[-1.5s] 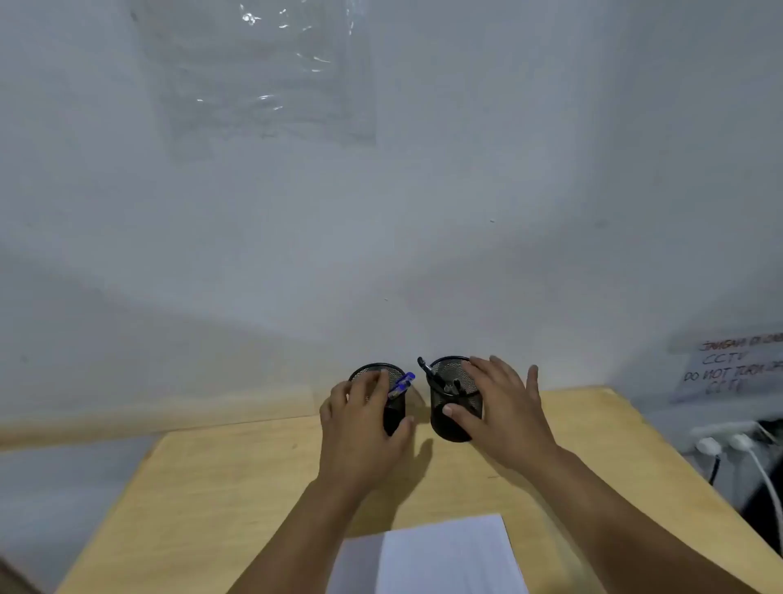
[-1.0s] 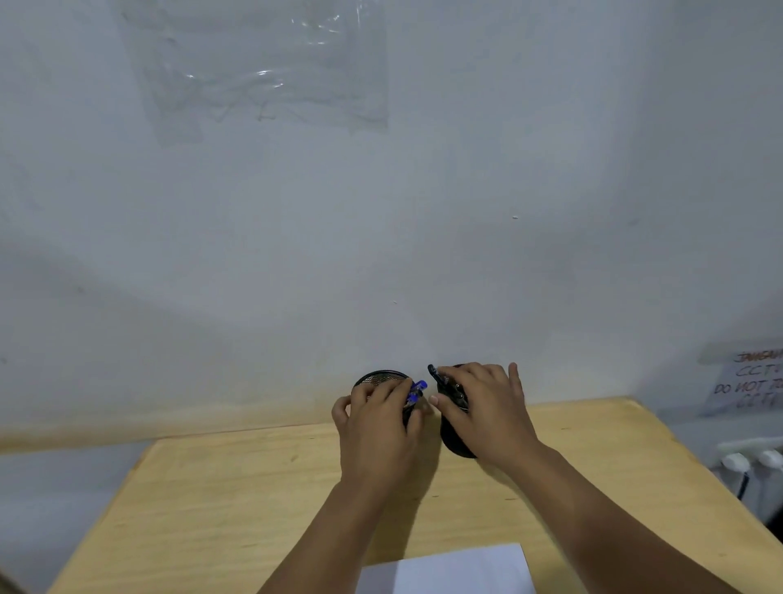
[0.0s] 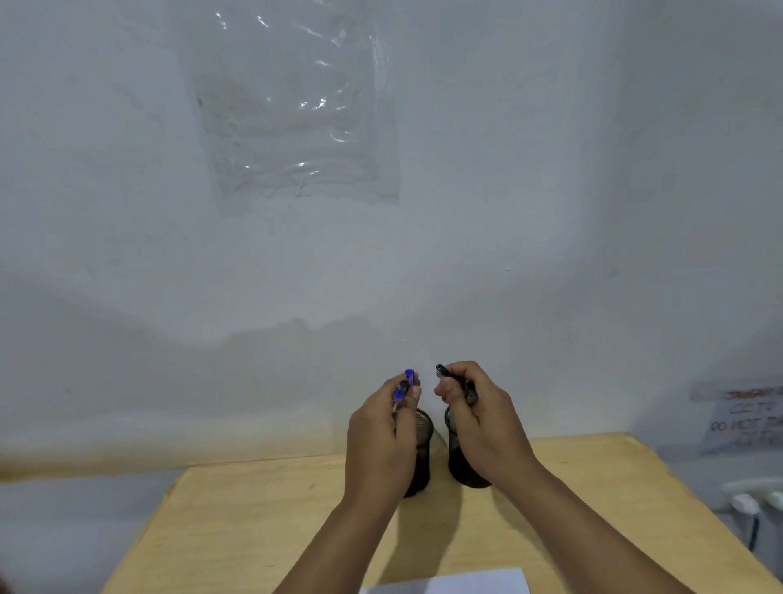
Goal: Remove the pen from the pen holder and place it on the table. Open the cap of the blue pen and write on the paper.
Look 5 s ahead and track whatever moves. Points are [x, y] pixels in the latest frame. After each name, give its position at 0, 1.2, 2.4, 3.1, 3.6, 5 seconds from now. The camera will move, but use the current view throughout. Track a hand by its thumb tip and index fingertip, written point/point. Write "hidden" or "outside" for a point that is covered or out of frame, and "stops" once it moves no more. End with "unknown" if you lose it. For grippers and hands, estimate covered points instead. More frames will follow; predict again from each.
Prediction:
bunch of blue and black pens: [404, 388] outside outside outside stops
bunch of black pens: [458, 383] outside outside stops
blue pen cap: hidden hidden outside [348, 520] [378, 568] outside
left hand: [413, 385]/[425, 380] outside outside [332, 593]/outside outside/[384, 589] outside
right hand: [444, 378]/[438, 377] outside outside outside outside outside

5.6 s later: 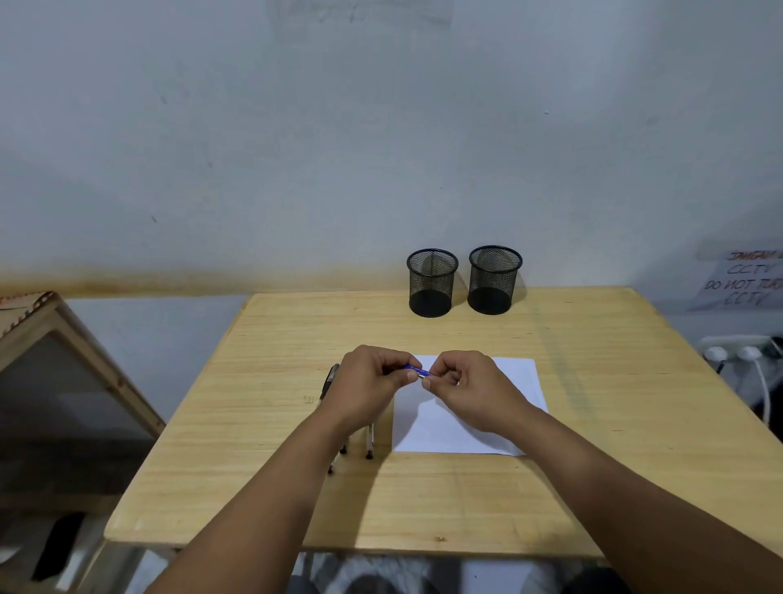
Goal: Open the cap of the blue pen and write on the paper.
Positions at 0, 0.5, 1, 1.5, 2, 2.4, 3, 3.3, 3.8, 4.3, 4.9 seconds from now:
blue pen: [436, 378] [483, 415] [493, 419] [482, 393] [469, 338] [462, 344] [454, 332] [454, 330] [450, 338] [448, 343] [445, 344]
blue pen cap: [415, 370] [390, 358] [398, 368] [394, 376] stops
left hand: [410, 371]/[419, 372] [381, 363]/[389, 359] [404, 390]/[405, 391] [420, 441]/[415, 440] [420, 443]/[414, 436] [419, 432]/[407, 412] [427, 437]/[412, 412] [429, 442]/[414, 411] stops
right hand: [424, 380]/[432, 390] [463, 390]/[458, 382] [473, 399]/[468, 388] [474, 360]/[465, 349] [436, 339]/[436, 334] [435, 352]/[436, 345] [425, 344]/[430, 337] [426, 347]/[431, 338] [417, 353]/[425, 348] [414, 355]/[422, 356] [413, 355]/[422, 355]

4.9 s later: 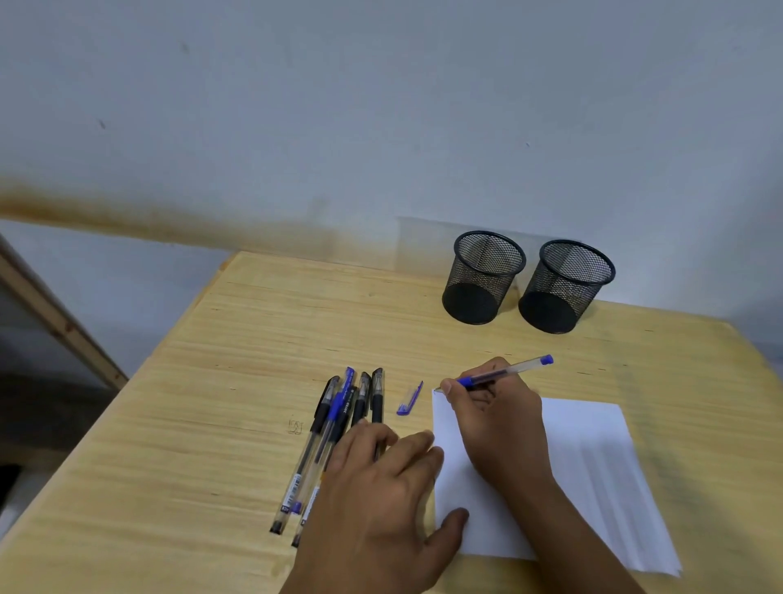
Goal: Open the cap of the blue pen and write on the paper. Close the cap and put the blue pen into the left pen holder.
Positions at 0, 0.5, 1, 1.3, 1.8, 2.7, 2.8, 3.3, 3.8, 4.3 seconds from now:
blue pen: [494, 375] [501, 376] [498, 376] [500, 375] [502, 374] [522, 375] [537, 376] [573, 397] [629, 451] [583, 426]
blue pen cap: [410, 399] [410, 399] [410, 399] [410, 399] [410, 399] [410, 399] [410, 399] [410, 399] [406, 392] [438, 409]
left hand: [462, 520]/[441, 460] [462, 523]/[442, 462] [460, 520]/[439, 463] [461, 521]/[439, 465] [464, 524]/[441, 468] [466, 525]/[441, 469] [465, 525]/[439, 469] [467, 520]/[436, 480] [415, 392]/[403, 399] [435, 419]/[439, 410]
right hand: [446, 382]/[459, 384] [451, 380]/[464, 384] [447, 385]/[461, 386] [450, 383]/[463, 386] [452, 382]/[468, 385] [470, 377]/[481, 381] [482, 374]/[491, 377] [511, 396]/[516, 392] [557, 446]/[563, 442] [524, 419]/[532, 412]

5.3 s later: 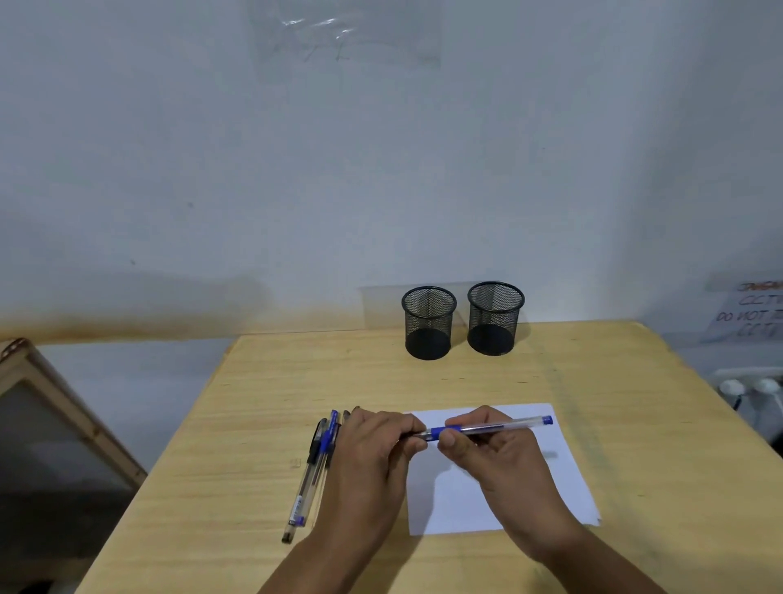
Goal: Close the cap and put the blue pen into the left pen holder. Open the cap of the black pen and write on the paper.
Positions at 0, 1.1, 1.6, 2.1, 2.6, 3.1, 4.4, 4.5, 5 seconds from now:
blue pen: [486, 429] [452, 299] [434, 316] stops
blue pen cap: [421, 436] [473, 288] [443, 309] stops
black pen: [305, 481] [305, 481] [305, 481] [305, 481] [305, 487] [311, 455] [443, 429] [450, 434] [469, 452]
clear and black pen cap: [321, 430] [321, 430] [320, 430] [319, 429] [318, 429] [322, 397] [389, 392] [373, 396] [376, 409]
left hand: [420, 433]/[424, 431] [441, 331]/[404, 309] [428, 335]/[400, 312] [349, 403]/[345, 387] [318, 427]/[316, 428] [319, 401]/[324, 401] [385, 384]/[390, 383] [371, 384]/[377, 379] [380, 412]/[380, 431]
right hand: [437, 433]/[441, 432] [465, 284]/[458, 294] [445, 292]/[446, 278] [386, 404]/[382, 405] [350, 457]/[340, 462] [301, 449]/[314, 448] [423, 409]/[416, 416] [430, 414]/[424, 419] [452, 426]/[439, 405]

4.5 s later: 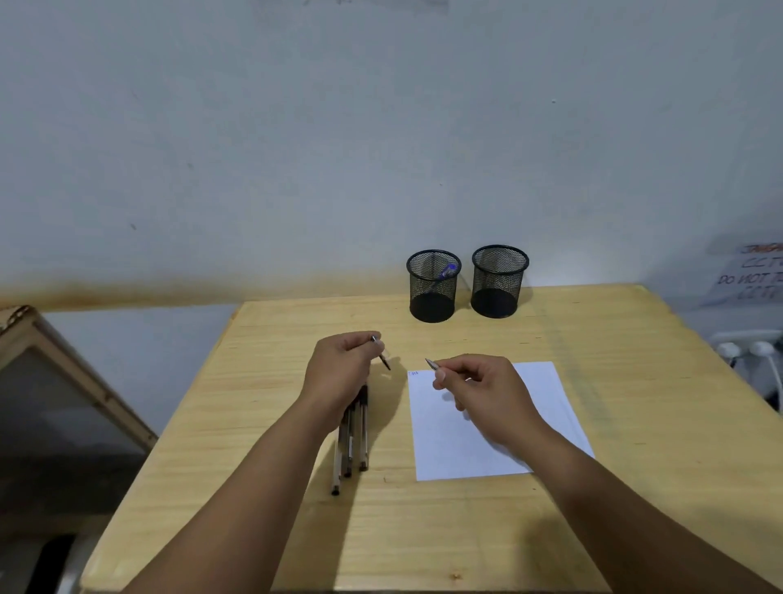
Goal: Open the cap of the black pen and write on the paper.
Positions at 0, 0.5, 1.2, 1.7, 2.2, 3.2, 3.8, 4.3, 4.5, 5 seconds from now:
black pen: [456, 387] [475, 404] [495, 350] [466, 353] [467, 343] [469, 332] [464, 346] stops
clear and black pen cap: [380, 354] [383, 367] [387, 385] stops
left hand: [379, 342]/[384, 337] [387, 369]/[387, 387] [440, 442]/[424, 423] [442, 446]/[424, 429] [441, 445]/[425, 422] [446, 446]/[426, 417] stops
right hand: [437, 369]/[431, 374] [458, 381]/[446, 361] [460, 360]/[458, 352] [433, 365]/[437, 360] [433, 356]/[440, 358] [432, 346]/[437, 342] [428, 358]/[435, 363] stops

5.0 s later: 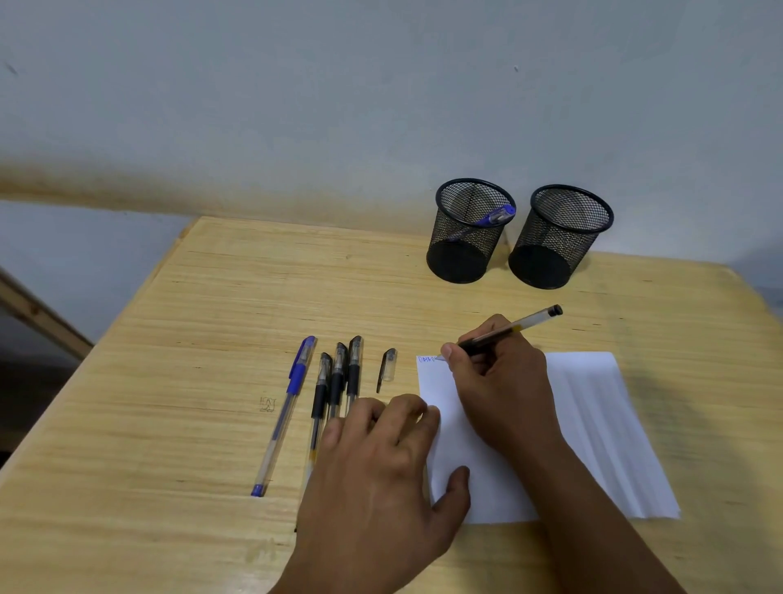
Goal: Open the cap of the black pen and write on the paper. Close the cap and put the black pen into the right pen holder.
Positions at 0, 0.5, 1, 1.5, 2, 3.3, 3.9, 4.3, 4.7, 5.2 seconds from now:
black pen: [500, 333] [503, 331] [506, 329] [507, 327] [511, 329] [701, 462] outside outside outside outside
clear and black pen cap: [387, 367] [387, 367] [387, 367] [387, 367] [387, 367] hidden [473, 407] [544, 489] [545, 548] [508, 562]
left hand: [466, 478]/[438, 425] [466, 477]/[438, 422] [466, 478]/[438, 425] [465, 477]/[437, 424] [463, 475]/[437, 422] [406, 370]/[390, 374] [492, 396]/[490, 398] [551, 506]/[541, 511] outside/[534, 581] outside
right hand: [447, 342]/[458, 351] [450, 342]/[462, 349] [452, 344]/[464, 347] [453, 341]/[465, 345] [459, 339]/[472, 345] [610, 457]/[611, 449] [646, 494]/[670, 485] [674, 547]/[699, 541] outside outside

